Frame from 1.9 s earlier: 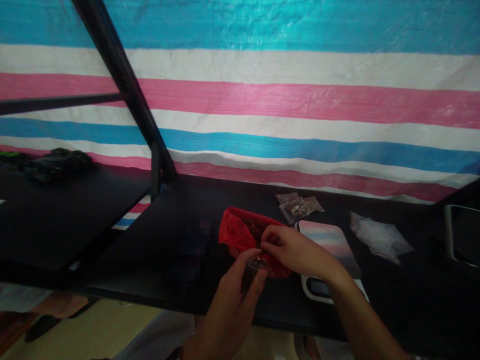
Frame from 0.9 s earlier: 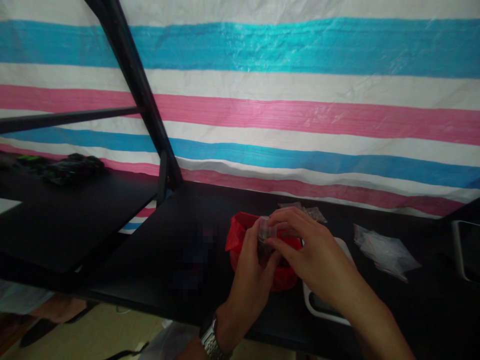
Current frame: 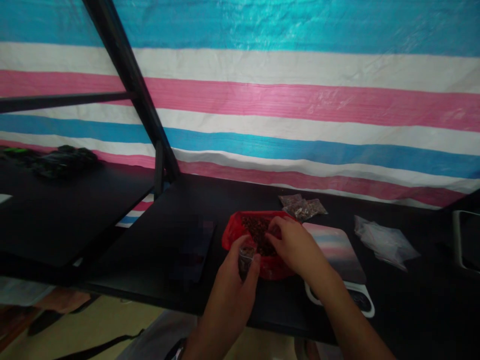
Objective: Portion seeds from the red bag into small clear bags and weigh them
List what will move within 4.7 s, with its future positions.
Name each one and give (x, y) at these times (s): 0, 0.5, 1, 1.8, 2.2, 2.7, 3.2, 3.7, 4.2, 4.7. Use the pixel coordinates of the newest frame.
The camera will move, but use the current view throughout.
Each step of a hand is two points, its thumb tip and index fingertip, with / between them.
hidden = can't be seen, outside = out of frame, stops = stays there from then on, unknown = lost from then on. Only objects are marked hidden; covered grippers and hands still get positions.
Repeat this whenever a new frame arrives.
small clear zip bag of seeds: (246, 260) (235, 244) (261, 234) (266, 227) (248, 223) (239, 229) (247, 242) (259, 251) (264, 220) (266, 230)
small clear plastic scoop cup: hidden hidden (285, 207) (268, 211) (273, 212) hidden hidden hidden hidden hidden
left hand: (256, 251)/(250, 235) (246, 236)/(239, 225) (274, 229)/(261, 210) (282, 224)/(271, 204) (262, 216)/(253, 211) (234, 212)/(234, 210) (251, 234)/(251, 224) (253, 224)/(259, 207) (256, 211)/(264, 209) (267, 215)/(270, 219)
right hand: (270, 234)/(268, 234) (257, 239)/(255, 243) (288, 203)/(288, 206) (275, 222)/(263, 214) (272, 218)/(270, 205) (271, 224)/(266, 218) (266, 224)/(261, 219) (259, 231)/(254, 231) (273, 206)/(265, 210) (276, 211)/(271, 216)

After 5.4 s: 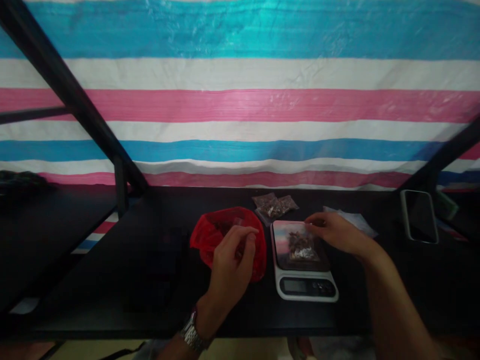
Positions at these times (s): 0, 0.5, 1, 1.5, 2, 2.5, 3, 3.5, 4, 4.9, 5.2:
small clear zip bag of seeds: (301, 246) (301, 246) (301, 246) (301, 246) (301, 246) (297, 247) (236, 270) (217, 288) (219, 255) (209, 254) (215, 243)
small clear plastic scoop cup: (238, 223) (238, 223) (238, 223) (238, 223) (238, 223) (238, 223) (233, 232) (228, 240) (234, 220) (228, 235) (229, 234)
left hand: (253, 234)/(261, 234) (310, 350)/(330, 350) (296, 349)/(306, 351) (271, 308)/(293, 316) (269, 301)/(292, 308) (266, 286)/(276, 279) (261, 271)/(249, 278) (234, 289)/(228, 298) (240, 250)/(232, 249) (226, 240)/(215, 239) (232, 243)/(212, 230)
right hand: (305, 223)/(304, 228) (320, 212)/(317, 218) (314, 211)/(309, 215) (304, 217)/(300, 219) (300, 219)/(298, 223) (292, 223)/(292, 232) (236, 225)/(232, 225) (229, 239)/(229, 238) (235, 220)/(236, 218) (231, 229)/(226, 230) (225, 260)/(229, 259)

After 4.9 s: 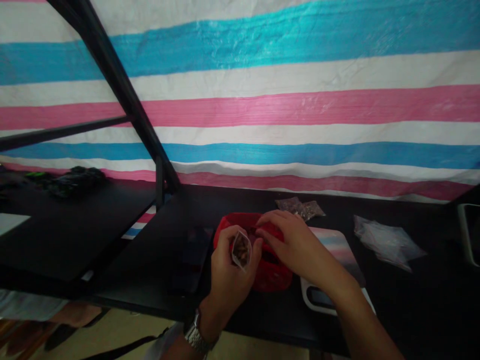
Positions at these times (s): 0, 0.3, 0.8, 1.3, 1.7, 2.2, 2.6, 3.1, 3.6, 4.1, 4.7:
small clear zip bag of seeds: (241, 251) (247, 241) (320, 251) (325, 253) (325, 253) (325, 253) (317, 247) (264, 254) (266, 269) (266, 257) (324, 251)
left hand: (256, 239)/(247, 237) (260, 243)/(242, 228) (273, 253)/(267, 227) (272, 264)/(278, 248) (280, 290)/(299, 286) (265, 288)/(282, 286) (270, 285)/(284, 276) (262, 247)/(274, 258) (262, 259)/(276, 264) (269, 260)/(268, 240) (266, 261)/(268, 243)
right hand: (260, 230)/(255, 230) (258, 258)/(262, 258) (330, 236)/(334, 246) (363, 219)/(357, 221) (369, 211)/(364, 213) (333, 225)/(328, 229) (322, 228)/(321, 233) (263, 228)/(259, 223) (260, 245)/(254, 248) (272, 240)/(268, 234) (329, 234)/(326, 239)

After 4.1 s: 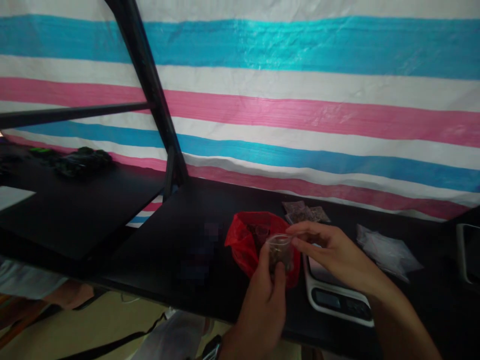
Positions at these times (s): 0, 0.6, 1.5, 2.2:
small clear zip bag of seeds: (280, 255) (331, 255) stops
left hand: (282, 258)/(278, 240) (278, 259)/(281, 242) (278, 272)/(291, 262) (285, 275)/(296, 265)
right hand: (289, 239)/(282, 234) (338, 239)/(332, 244) (347, 227)/(341, 233) (343, 241)/(342, 247)

